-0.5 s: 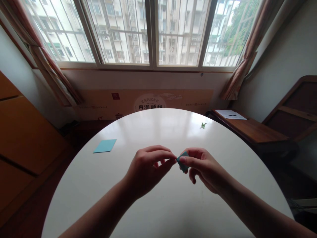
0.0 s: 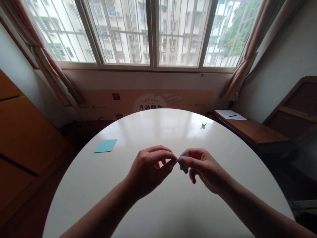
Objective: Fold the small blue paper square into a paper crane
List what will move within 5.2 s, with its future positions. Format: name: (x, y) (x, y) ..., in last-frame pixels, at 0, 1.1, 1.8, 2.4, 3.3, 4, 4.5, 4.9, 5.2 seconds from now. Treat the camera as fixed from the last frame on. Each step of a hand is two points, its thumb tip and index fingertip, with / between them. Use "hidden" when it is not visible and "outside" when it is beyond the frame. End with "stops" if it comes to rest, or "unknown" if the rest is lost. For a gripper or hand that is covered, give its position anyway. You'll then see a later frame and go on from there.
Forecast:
small folded blue paper: (183, 163) (179, 161) (182, 163) (180, 162) (179, 163) (176, 168) (173, 162) (176, 164) (174, 161)
left hand: (173, 161)/(177, 165) (173, 159)/(175, 166) (176, 161)/(176, 168) (180, 160)/(177, 168) (178, 159)/(174, 169) (178, 161)/(176, 165) (175, 154)/(172, 160) (178, 159)/(176, 163) (176, 157)/(173, 161)
right hand: (178, 161)/(179, 167) (176, 159)/(178, 163) (182, 155)/(185, 163) (179, 154)/(181, 161) (179, 156)/(182, 160) (179, 163)/(180, 167) (181, 158)/(180, 159) (180, 161)/(182, 163) (179, 160)/(180, 161)

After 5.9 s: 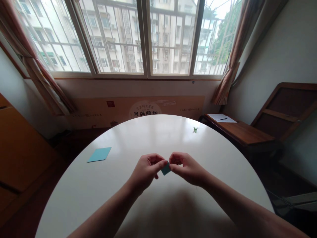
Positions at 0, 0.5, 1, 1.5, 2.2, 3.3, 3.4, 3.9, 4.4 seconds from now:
small folded blue paper: (166, 168) (167, 168) (166, 173) (169, 174) (160, 160) (164, 168) (164, 169) (165, 161) (166, 160)
left hand: (169, 162)/(168, 166) (168, 161)/(160, 170) (168, 165)/(168, 170) (170, 165)/(170, 171) (158, 153)/(158, 157) (166, 163)/(165, 161) (166, 163)/(165, 161) (162, 159)/(163, 159) (164, 159)/(165, 159)
right hand: (170, 168)/(170, 169) (172, 167)/(171, 169) (170, 173)/(171, 174) (171, 169)/(171, 171) (171, 163)/(170, 162) (166, 170)/(165, 168) (165, 170)/(164, 166) (164, 161)/(165, 166) (166, 160)/(166, 164)

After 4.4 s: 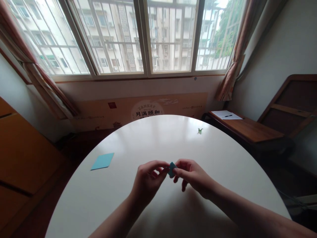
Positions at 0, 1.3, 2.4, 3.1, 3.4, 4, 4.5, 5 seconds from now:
small folded blue paper: (172, 170) (172, 176) (171, 183) (169, 180) (169, 182) (177, 195) stops
left hand: (169, 169)/(171, 169) (173, 170)/(170, 176) (173, 175)/(172, 175) (155, 162)/(156, 161) (158, 180)/(167, 185) (169, 217)/(185, 207) (172, 217)/(184, 207) (172, 210)/(182, 201)
right hand: (171, 170)/(171, 174) (174, 176)/(171, 175) (172, 181)/(175, 175) (172, 183)/(169, 179) (172, 186)/(171, 183) (184, 202)/(181, 203) (183, 198)/(183, 199) (181, 195)/(181, 196)

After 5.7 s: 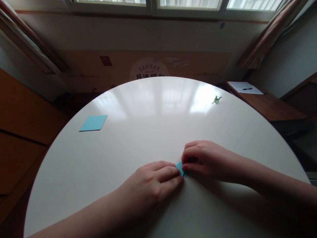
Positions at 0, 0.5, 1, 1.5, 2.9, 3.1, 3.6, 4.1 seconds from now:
left hand: (178, 187)/(188, 180) (177, 186)/(188, 180) (176, 185)/(183, 186) (178, 185)/(190, 180) stops
right hand: (184, 168)/(186, 170) (184, 169)/(186, 170) (185, 168)/(186, 169) (185, 168)/(186, 169) (185, 167)/(188, 169) (185, 166)/(188, 169) (187, 165)/(186, 166) (191, 170)/(186, 175)

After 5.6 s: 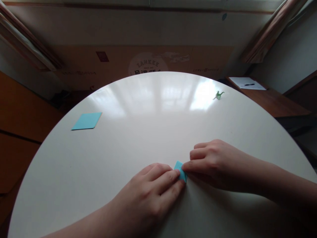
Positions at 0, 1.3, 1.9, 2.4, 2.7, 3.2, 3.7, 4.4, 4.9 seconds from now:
left hand: (176, 194)/(188, 183) (177, 194)/(187, 182) (176, 201)/(188, 184) (174, 204)/(186, 185) (174, 202)/(185, 187) (175, 204)/(189, 187) (177, 207)/(188, 188) (172, 203)/(185, 188) (174, 208)/(186, 190)
right hand: (191, 168)/(197, 176) (193, 172)/(199, 181) (188, 167)/(187, 175) (190, 173)/(188, 179) (186, 170)/(188, 179) (190, 171)/(191, 178) (197, 173)/(203, 183) (188, 171)/(188, 179) (186, 167)/(185, 172)

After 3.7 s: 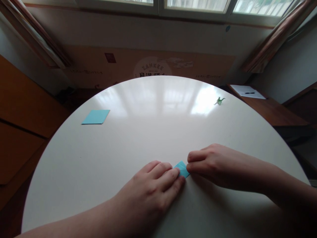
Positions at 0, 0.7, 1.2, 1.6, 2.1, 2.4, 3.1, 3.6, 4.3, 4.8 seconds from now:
small folded blue paper: (182, 170) (179, 170) (181, 170) (179, 170) (180, 170) (181, 170) (183, 174) (181, 176) (185, 175) (178, 178)
left hand: (177, 195)/(187, 180) (172, 193)/(184, 181) (174, 196)/(185, 182) (173, 195)/(186, 183) (174, 195)/(186, 181) (176, 194)/(186, 180) (173, 192)/(182, 184) (172, 179)/(182, 176) (171, 181)/(179, 180) (168, 167)/(168, 169)
right hand: (196, 168)/(201, 177) (187, 167)/(187, 174) (186, 162)/(185, 167) (185, 167)/(186, 174) (186, 168)/(188, 174) (192, 170)/(193, 179) (191, 160)/(185, 160) (189, 187)/(185, 176) (189, 173)/(181, 171) (185, 180)/(191, 177)

